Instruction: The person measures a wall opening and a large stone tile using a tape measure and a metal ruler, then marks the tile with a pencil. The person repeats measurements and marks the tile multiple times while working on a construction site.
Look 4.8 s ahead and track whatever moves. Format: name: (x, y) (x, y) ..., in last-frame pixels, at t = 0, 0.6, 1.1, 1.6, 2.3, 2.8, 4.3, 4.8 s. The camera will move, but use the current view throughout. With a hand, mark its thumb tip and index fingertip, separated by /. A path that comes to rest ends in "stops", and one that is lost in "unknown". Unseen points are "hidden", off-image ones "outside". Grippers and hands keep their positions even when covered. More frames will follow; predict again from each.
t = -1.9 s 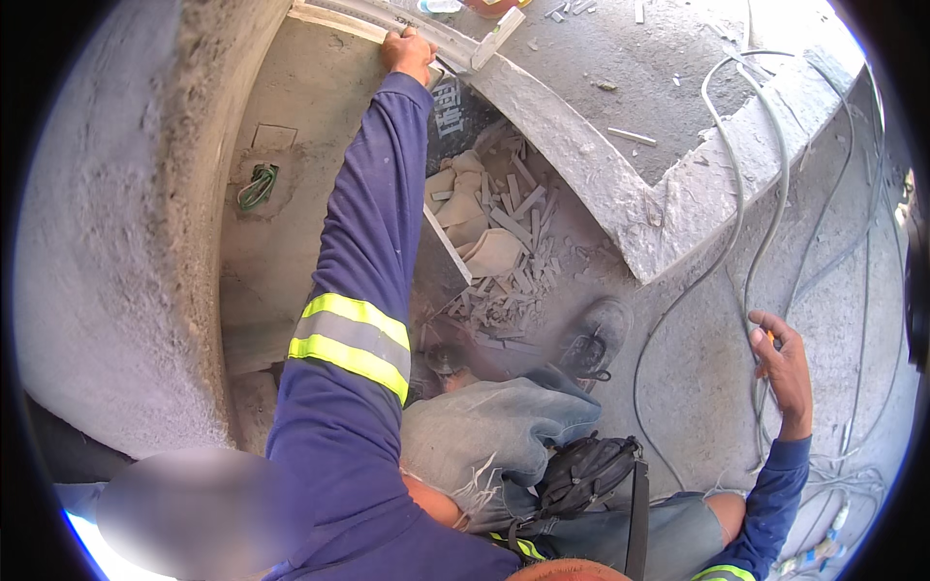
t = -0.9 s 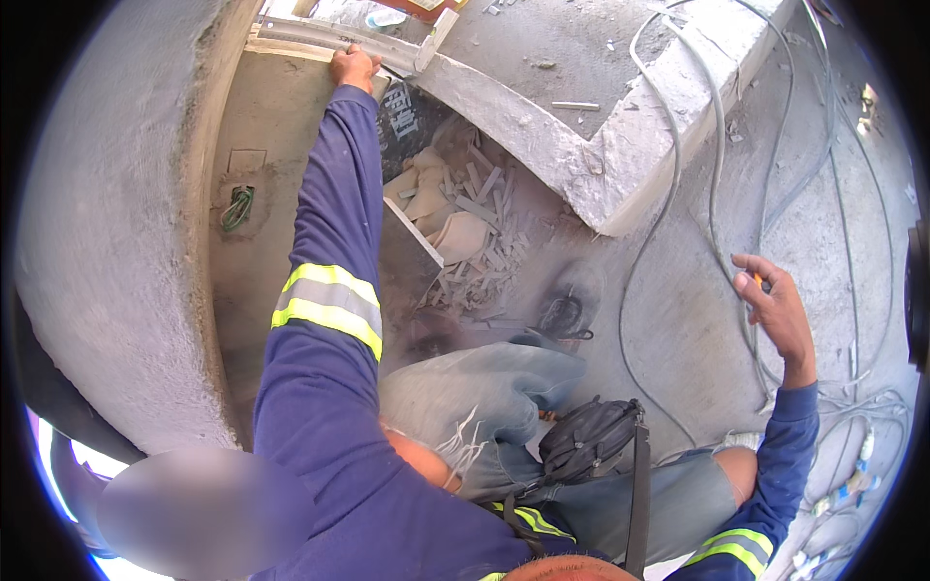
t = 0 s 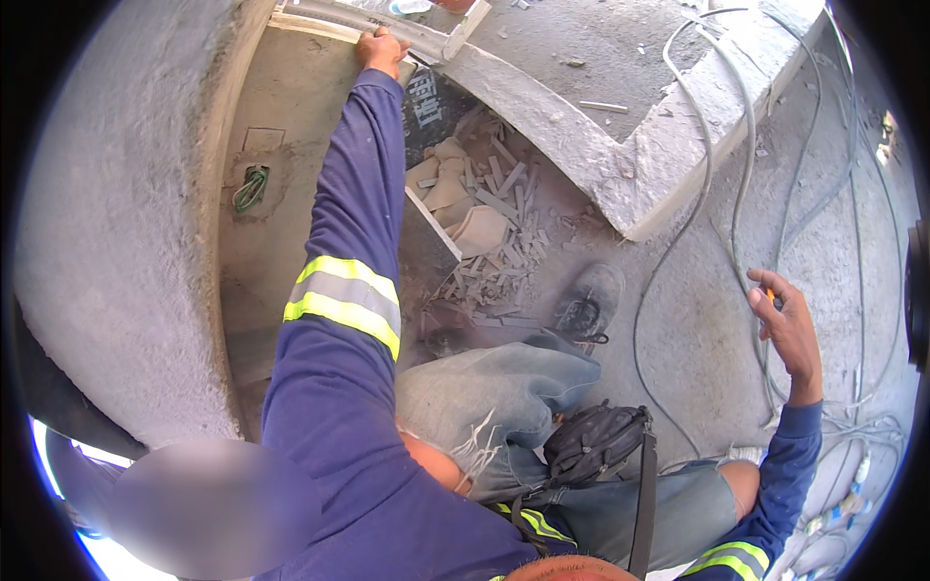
silver metal L-shaped square ruler: (395, 29) (375, 34) (519, 129) (692, 238) (501, 210) (430, 138) (402, 35) (404, 31)
yellow-orange tape measure: (769, 296) (764, 270) (798, 285) (727, 283) (821, 349) (833, 350) (829, 411) (849, 438)
left hand: (382, 29)/(384, 33) (361, 30)/(364, 36) (498, 81)/(521, 76) (711, 295)/(701, 250) (542, 242)/(534, 229) (396, 103)/(409, 103) (386, 30)/(376, 35) (388, 30)/(389, 34)
right hand: (753, 293)/(750, 277) (745, 278)/(756, 250) (782, 304)/(795, 257) (701, 327)/(725, 245) (821, 354)/(820, 331) (830, 349)/(828, 337) (822, 399)/(822, 396) (842, 425)/(844, 423)

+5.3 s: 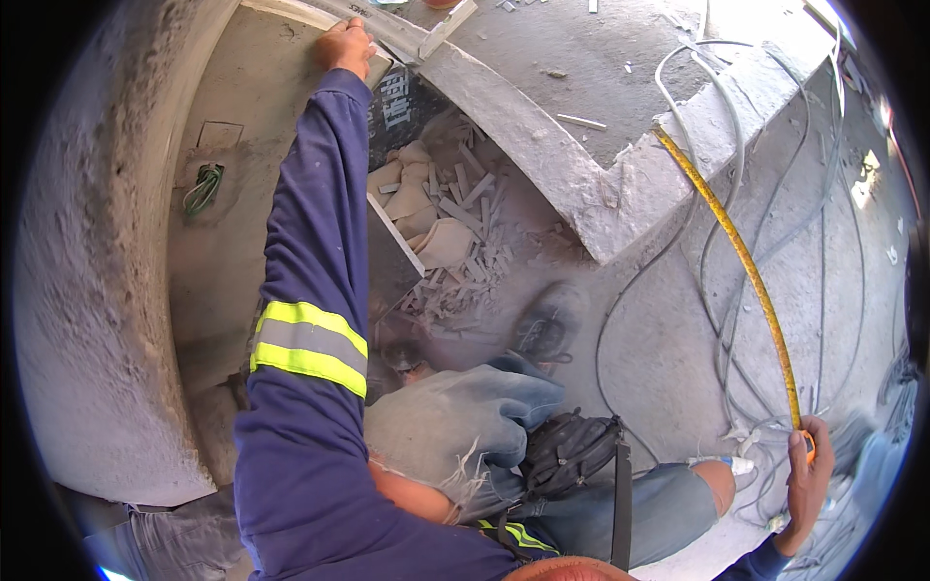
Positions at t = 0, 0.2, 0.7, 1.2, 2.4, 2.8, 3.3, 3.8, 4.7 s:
silver metal L-shaped square ruler: (378, 23) (377, 25) (380, 25) (380, 32) (345, 33) (367, 26) (374, 23) (338, 33) (373, 23)
yellow-orange tape measure: (805, 443) (805, 442) (804, 443) (836, 371) outside outside outside (399, 13) outside
left hand: (356, 19)/(359, 21) (355, 20)/(361, 24) (363, 21)/(355, 28) (352, 30)/(357, 25) (326, 35)/(327, 40) (346, 25)/(355, 31) (354, 27)/(358, 28) (323, 37)/(336, 42) (353, 24)/(360, 28)
right hand: (798, 436)/(800, 433) (799, 433)/(800, 430) (797, 433)/(798, 430) (828, 360)/(830, 352) (683, 38)/(682, 30) outside outside outside outside

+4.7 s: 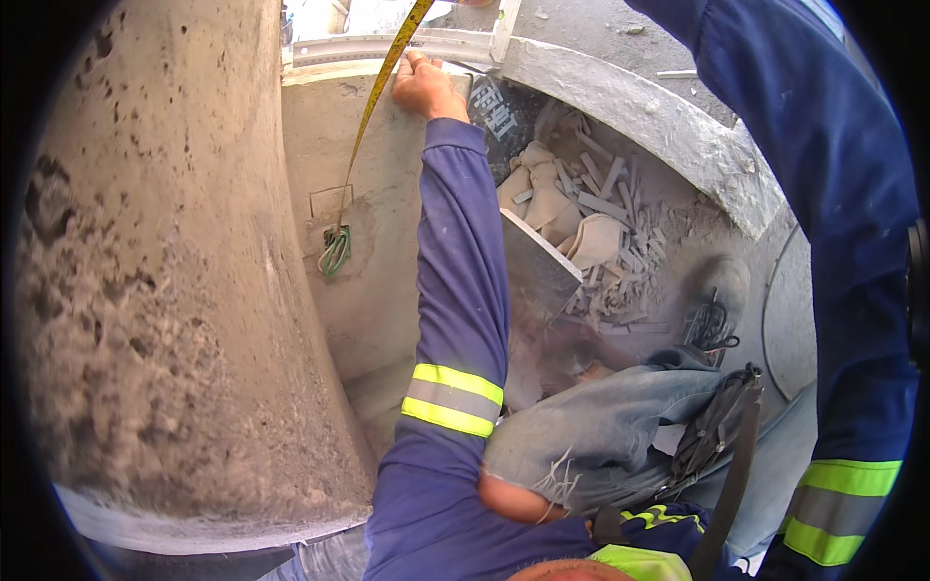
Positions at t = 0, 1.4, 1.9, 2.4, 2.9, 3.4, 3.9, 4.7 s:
silver metal L-shaped square ruler: (429, 44) (439, 45) (430, 45) (433, 44) (431, 45) (430, 46) (438, 50) (466, 46)
yellow-orange tape measure: (423, 6) (440, 5) (461, 31) (474, 23) (482, 25) (481, 21) outside (876, 296)
left hand: (410, 53)/(419, 53) (412, 53)/(428, 54) (414, 55)/(424, 55) (412, 54)/(430, 66) (412, 57)/(428, 58) (411, 58)/(428, 64) (416, 55)/(420, 55) (431, 48)/(433, 49)
right hand: outside outside outside outside outside outside outside (874, 292)/(868, 276)

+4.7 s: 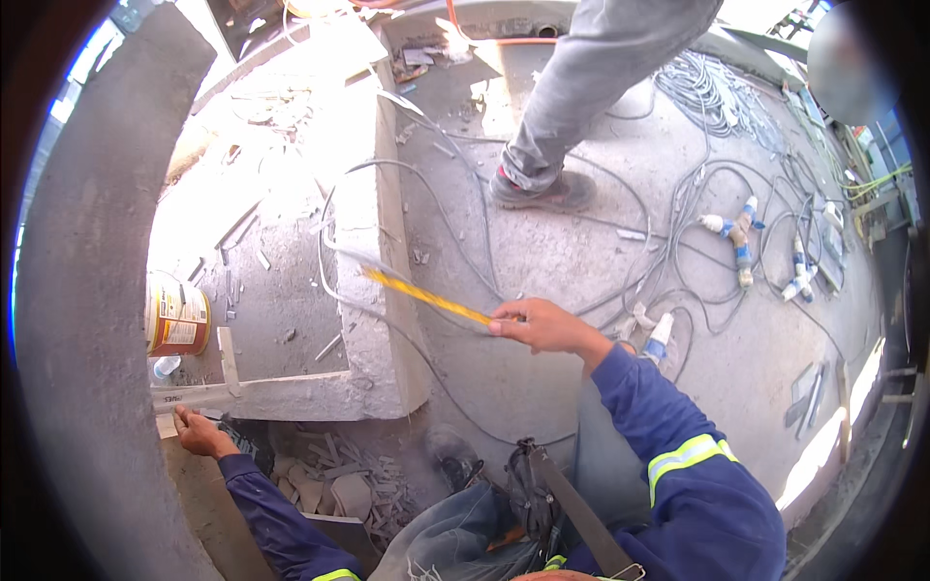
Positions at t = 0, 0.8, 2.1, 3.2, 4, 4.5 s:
silver metal L-shaped square ruler: (201, 397) (506, 298) (570, 252) (498, 338) (497, 324) (393, 369)
yellow-orange tape measure: (501, 324) (650, 310) (566, 375) outside outside (395, 408)
left hand: (181, 404)/(182, 405) (449, 263)/(456, 258) (598, 384)/(542, 360) outside outside (382, 374)/(400, 369)
right hand: (490, 327)/(491, 323) (649, 270)/(619, 290) (604, 280)/(566, 292) (539, 332)/(519, 320) (543, 329)/(529, 318) (451, 351)/(447, 339)

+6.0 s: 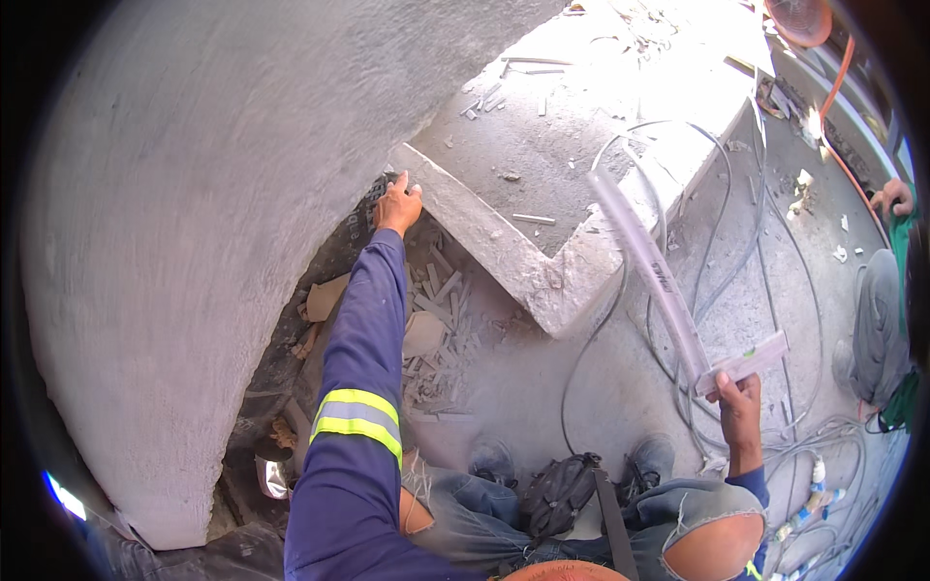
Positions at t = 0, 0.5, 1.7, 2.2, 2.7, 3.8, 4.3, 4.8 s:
silver metal L-shaped square ruler: (683, 322) (697, 309) (693, 301) (510, 215) (425, 159) (391, 147) (388, 146) (374, 137)
yellow-orange tape measure: hidden hidden hidden (454, 229) (403, 176) (377, 168) stops
left hand: (416, 188)/(401, 172) (426, 179)/(405, 173) (438, 181)/(420, 175) (468, 184)/(467, 186) (399, 136)/(394, 137) (366, 132)/(360, 136) stops
right hand: (720, 373)/(718, 367) (732, 373)/(733, 364) (727, 359)/(724, 351) (572, 227)/(568, 233) (636, 317)/(631, 305) (665, 359)/(658, 355) (655, 364)/(652, 359) (653, 364)/(647, 360)

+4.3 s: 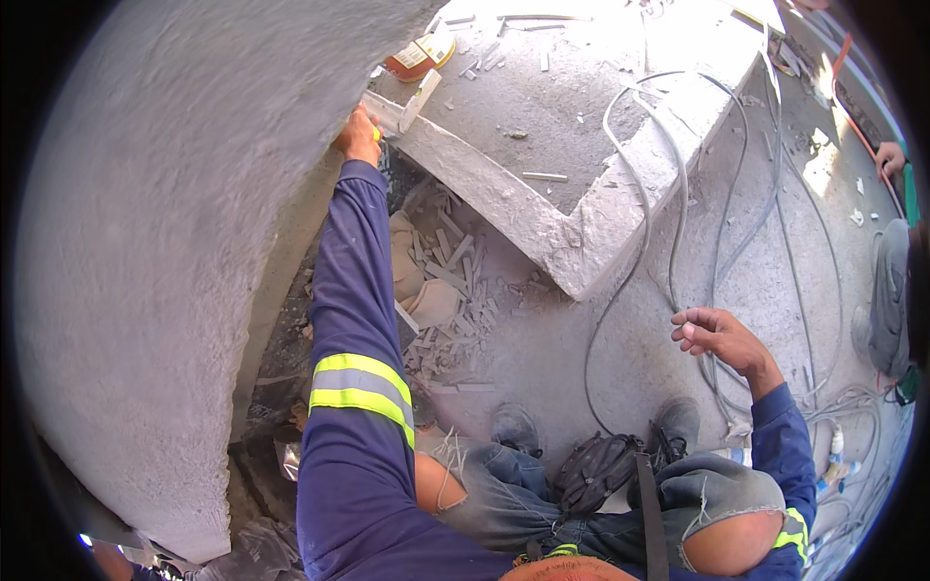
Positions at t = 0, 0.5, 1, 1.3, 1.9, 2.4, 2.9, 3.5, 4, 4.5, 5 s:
silver metal L-shaped square ruler: (384, 110) (368, 103) (362, 99) stops
right hand: (684, 329)/(678, 323) (681, 329)/(673, 324) (679, 331)/(674, 326) (679, 332)/(671, 327) (678, 332)/(672, 328) (675, 336)/(669, 329) (673, 338)/(668, 332) stops

